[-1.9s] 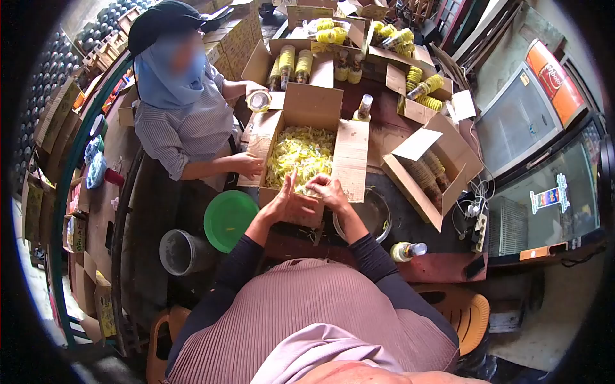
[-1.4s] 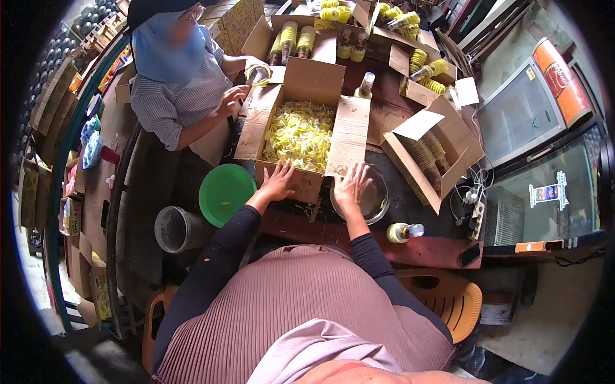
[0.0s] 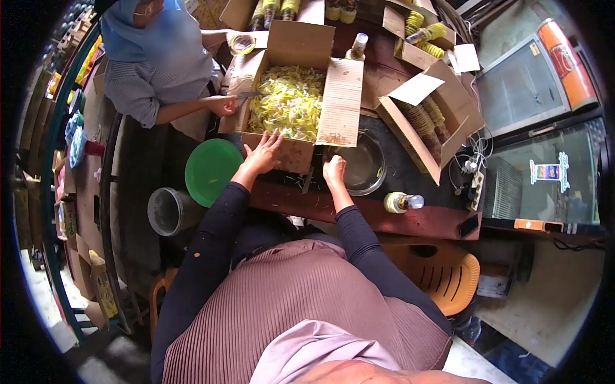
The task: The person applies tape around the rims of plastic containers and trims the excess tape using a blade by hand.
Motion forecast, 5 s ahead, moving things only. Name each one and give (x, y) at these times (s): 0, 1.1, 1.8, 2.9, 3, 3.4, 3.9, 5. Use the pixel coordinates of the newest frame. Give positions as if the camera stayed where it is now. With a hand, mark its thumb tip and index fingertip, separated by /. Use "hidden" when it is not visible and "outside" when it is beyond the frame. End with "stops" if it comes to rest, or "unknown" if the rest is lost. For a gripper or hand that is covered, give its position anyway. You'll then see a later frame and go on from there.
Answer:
left hand: (277, 162)/(282, 133) (278, 161)/(281, 133) (286, 186)/(288, 159) (304, 182)/(304, 179) (303, 182)/(301, 180) (301, 183)/(302, 181) (289, 184)/(293, 167) (291, 186)/(286, 166)
right hand: (328, 159)/(330, 161) (368, 179)/(369, 182) (351, 175)/(352, 173) (306, 177)/(306, 179) (306, 177)/(306, 179) (309, 180)/(308, 180) (315, 116)/(321, 119) (305, 193)/(303, 182)

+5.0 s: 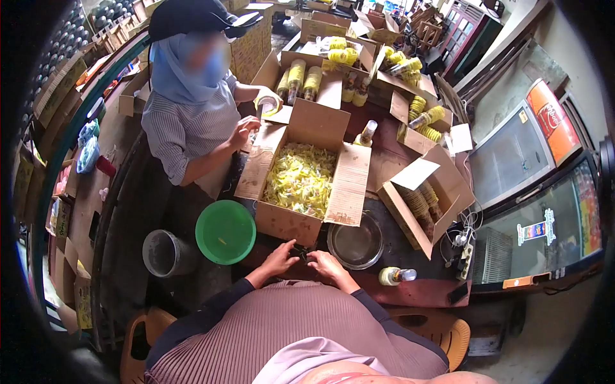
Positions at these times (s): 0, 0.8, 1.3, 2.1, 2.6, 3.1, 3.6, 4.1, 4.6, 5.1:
stack of yellow-rimmed plastic cups: (366, 134) (366, 134) (366, 134) (366, 134) (366, 134) (364, 136) (383, 133) (362, 168) (316, 250) (296, 249)
left hand: (298, 256)/(295, 237) (293, 209)/(290, 197) (276, 229)/(273, 219) (300, 214)/(298, 202) (307, 226)/(307, 204) (311, 220)/(311, 201) (310, 220)/(312, 201) (312, 215)/(307, 198) (302, 189)/(299, 171) (291, 204)/(293, 193)
right hand: (309, 263)/(308, 253) (320, 243)/(321, 227) (340, 251)/(341, 242) (335, 252)/(336, 241) (361, 171)/(363, 163) (366, 125)/(371, 118) (400, 141)/(406, 142) (391, 187)/(392, 184) (345, 256)/(348, 251) (302, 251)/(303, 234)

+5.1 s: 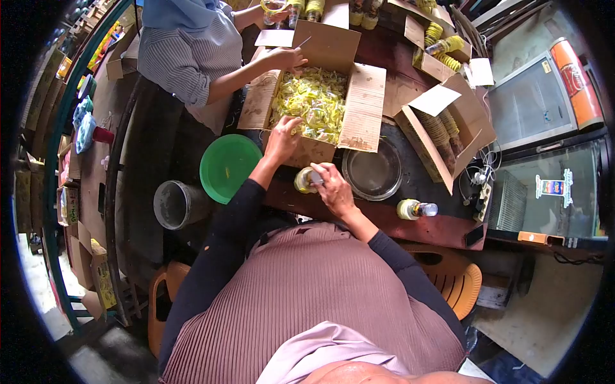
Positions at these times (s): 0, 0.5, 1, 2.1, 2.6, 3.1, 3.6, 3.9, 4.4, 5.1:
single printed plastic cup with yellow rim: hidden hidden hidden hidden hidden hidden hidden hidden (290, 167) (266, 163)
left hand: (300, 129)/(301, 117) (287, 171)/(289, 158) (305, 178)/(303, 161) (306, 185)/(301, 169) (309, 186)/(303, 170) (307, 186)/(303, 169) (313, 190)/(309, 177) (308, 188)/(305, 176) (281, 156)/(276, 150) (245, 167)/(252, 164)
right hand: (315, 182)/(315, 162) (322, 181)/(326, 158) (311, 193)/(316, 167) (304, 199)/(309, 172) (304, 195)/(312, 169) (304, 197)/(311, 172) (305, 196)/(311, 172) (304, 193)/(307, 169) (306, 197)/(311, 171) (306, 200)/(313, 173)

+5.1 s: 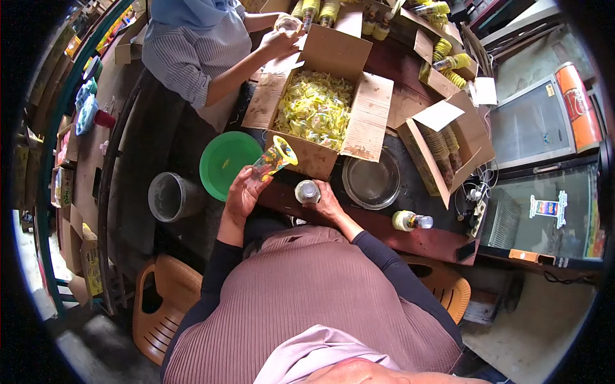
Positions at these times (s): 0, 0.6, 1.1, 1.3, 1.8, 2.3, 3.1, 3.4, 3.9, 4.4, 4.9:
single printed plastic cup with yellow rim: (270, 163) (260, 176) (271, 191) (272, 192) (268, 193) (264, 217) (291, 233) (326, 249) (370, 245) (341, 245) (334, 232)
left hand: (249, 166)/(255, 163) (245, 189)/(255, 173) (261, 207)/(268, 182) (262, 208)/(270, 184) (253, 212)/(262, 180) (259, 234)/(266, 206) (286, 248)/(298, 230) (316, 267)/(333, 247) (373, 269)/(373, 244) (343, 255)/(342, 234) (337, 242)/(330, 217)
right hand: (304, 204)/(313, 178) (321, 193)/(332, 185) (318, 194)/(327, 194) (322, 196)/(331, 196) (310, 188)/(308, 194) (273, 211)/(283, 212) (300, 227)/(313, 226) (340, 244)/(345, 243) (397, 220)/(384, 219) (379, 228)/(374, 223) (338, 227)/(348, 224)

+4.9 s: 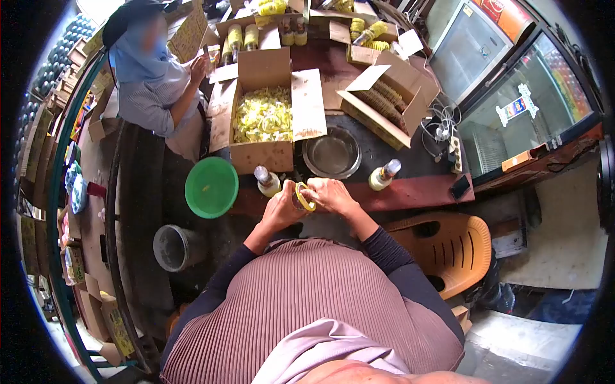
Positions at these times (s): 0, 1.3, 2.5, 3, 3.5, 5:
single printed plastic cup with yellow rim: (302, 197) (260, 139) (246, 127) (246, 133) (257, 135) (265, 127)
small knife: (290, 172) (290, 172) (290, 172) (290, 172) (299, 180) (277, 125)
left hand: (308, 205)/(293, 184) (263, 148)/(263, 138) (255, 137)/(247, 119) (255, 143)/(248, 129) (263, 145)/(259, 128) (268, 133)/(261, 119)
right hand: (302, 190)/(313, 186) (269, 128)/(266, 134) (284, 115)/(282, 96) (289, 156)/(293, 154) (303, 186)/(310, 183) (286, 133)/(283, 125)

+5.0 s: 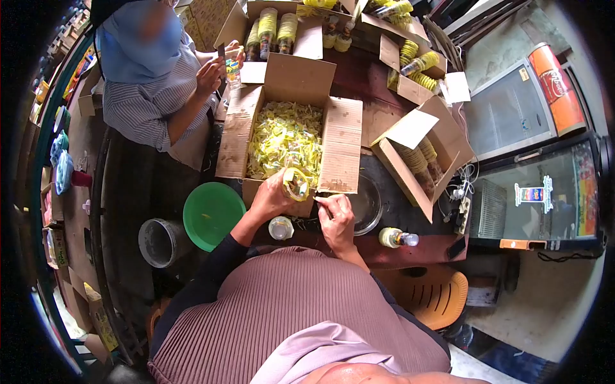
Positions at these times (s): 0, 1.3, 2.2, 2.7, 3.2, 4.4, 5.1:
single printed plastic cup with yellow rim: (295, 185) (291, 216) (273, 192) (282, 179) (281, 176) stops
small knife: (315, 199) (321, 210) (295, 206) (295, 193) (296, 186) (293, 184) (291, 184)
left hand: (298, 193)/(292, 173) (307, 218)/(306, 198) (278, 196)/(265, 174) (282, 186)/(271, 157) (284, 186)/(279, 166) (277, 186)/(272, 170) (277, 187)/(275, 171)
right hand: (322, 205)/(321, 196) (341, 218)/(344, 208) (305, 217)/(299, 207) (308, 204)/(301, 193) (305, 194)/(299, 182) (298, 193)/(295, 184) (297, 190)/(295, 185)

